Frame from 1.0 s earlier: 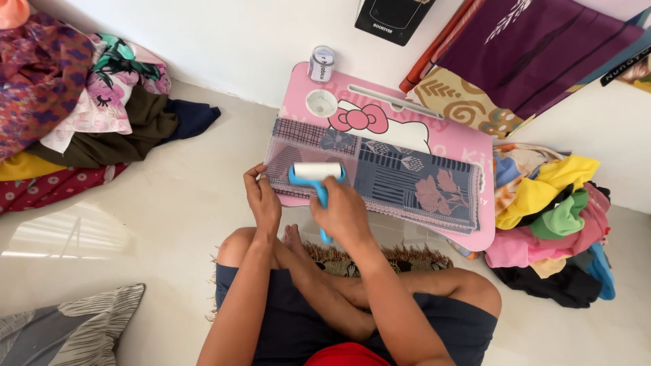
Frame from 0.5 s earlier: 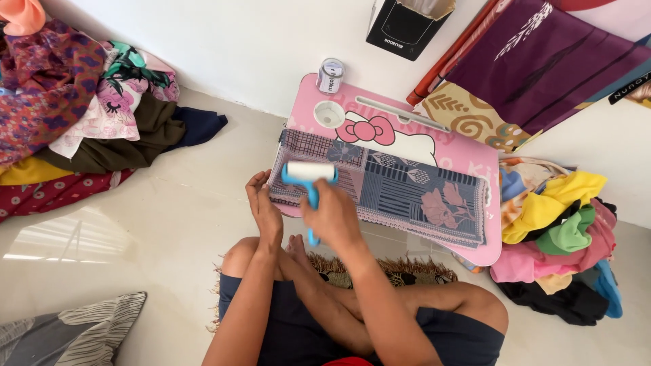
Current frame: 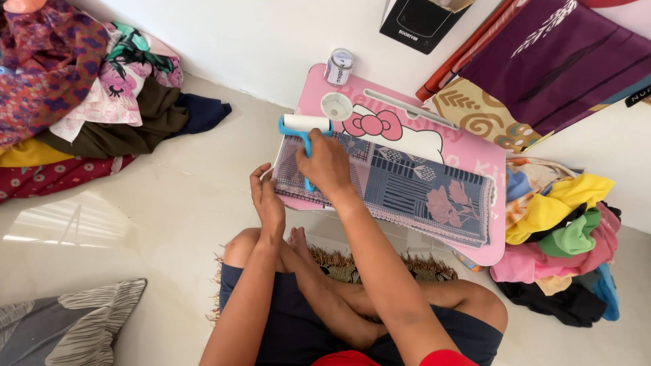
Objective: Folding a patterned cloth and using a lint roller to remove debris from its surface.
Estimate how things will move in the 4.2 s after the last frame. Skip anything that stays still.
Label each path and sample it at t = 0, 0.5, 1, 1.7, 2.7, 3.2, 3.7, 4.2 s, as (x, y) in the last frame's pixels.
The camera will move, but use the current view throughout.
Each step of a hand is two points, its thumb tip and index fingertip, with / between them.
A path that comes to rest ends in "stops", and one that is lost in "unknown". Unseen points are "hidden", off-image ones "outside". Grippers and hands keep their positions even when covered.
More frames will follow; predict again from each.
blue lint roller: (306, 135) (312, 193) (366, 178) (487, 211) (499, 234) (518, 228) outside outside
left hand: (273, 183)/(269, 166) (256, 175)/(258, 163) (279, 180)/(268, 166) (273, 180)/(268, 168) (275, 182)/(275, 170) (281, 181)/(288, 173) (282, 178)/(275, 178) (285, 180)/(275, 176)
right hand: (304, 151)/(311, 142) (315, 209)/(318, 193) (388, 187)/(383, 174) (512, 226)/(513, 212) (510, 257)/(515, 241) (531, 248)/(543, 237) outside outside

